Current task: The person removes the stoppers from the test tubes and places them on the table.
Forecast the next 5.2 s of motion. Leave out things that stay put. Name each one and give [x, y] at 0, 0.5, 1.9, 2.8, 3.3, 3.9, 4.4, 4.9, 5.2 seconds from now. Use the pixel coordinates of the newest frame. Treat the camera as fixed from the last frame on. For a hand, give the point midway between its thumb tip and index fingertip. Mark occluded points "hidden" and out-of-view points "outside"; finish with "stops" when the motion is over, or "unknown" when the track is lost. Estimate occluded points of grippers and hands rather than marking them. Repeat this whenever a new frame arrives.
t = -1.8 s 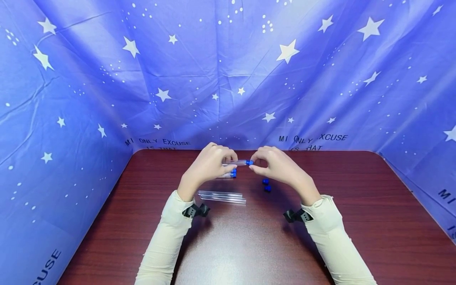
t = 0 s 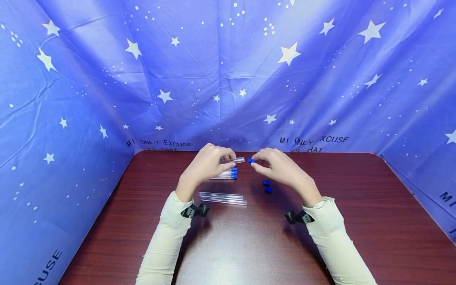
clear test tube: [224, 163] [223, 160] [220, 179] [219, 186] stops
blue stopper: [251, 161] [254, 156] [262, 170] [266, 176] stops
left hand: [241, 163] [240, 161] [236, 182] [237, 188] stops
right hand: [258, 164] [261, 160] [272, 174] [277, 178] stops

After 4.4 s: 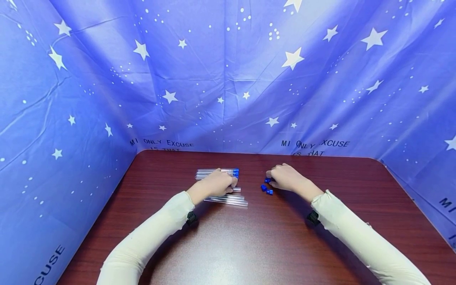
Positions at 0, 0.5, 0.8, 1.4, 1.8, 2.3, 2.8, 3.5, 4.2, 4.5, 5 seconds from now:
left hand: [238, 190] [239, 191] [240, 192] [238, 190] [236, 182] [230, 177] [227, 179] stops
right hand: [279, 184] [279, 184] [278, 183] [273, 180] [260, 177] [249, 176] [245, 179] [243, 180] [244, 184] [245, 185] [248, 183]

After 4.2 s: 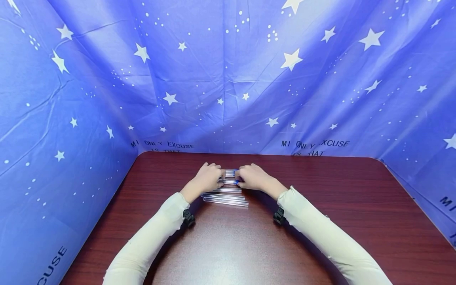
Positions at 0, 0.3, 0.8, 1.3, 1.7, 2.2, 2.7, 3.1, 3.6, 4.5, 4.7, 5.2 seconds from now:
clear test tube: [217, 181] [217, 182] [217, 180] [221, 175] [226, 169] [228, 165] stops
blue stopper: [237, 182] [237, 183] [236, 181] [240, 174] [246, 168] [249, 166] stops
left hand: [228, 184] [228, 184] [228, 182] [234, 175] [239, 170] [242, 168] [242, 167] [242, 168] [243, 167] [247, 167] stops
right hand: [244, 184] [245, 185] [248, 184] [250, 176] [254, 170] [258, 169] stops

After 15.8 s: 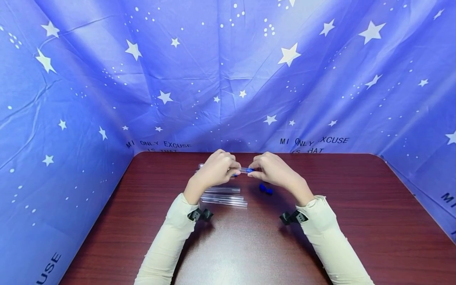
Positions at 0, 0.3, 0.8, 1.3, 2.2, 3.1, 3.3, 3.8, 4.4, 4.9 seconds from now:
clear test tube: [224, 168] [224, 167] [225, 166] [223, 166] [222, 166] [224, 167] [224, 166] [223, 165] [222, 161] [222, 154]
blue stopper: [249, 170] [251, 170] [251, 170] [250, 171] [248, 169] [251, 169] [251, 169] [251, 168] [250, 163] [251, 157]
left hand: [246, 172] [246, 172] [246, 171] [246, 171] [242, 170] [245, 169] [244, 169] [244, 168] [243, 165] [245, 156]
right hand: [255, 176] [255, 174] [256, 174] [256, 174] [255, 174] [257, 175] [257, 175] [257, 173] [257, 167] [258, 158]

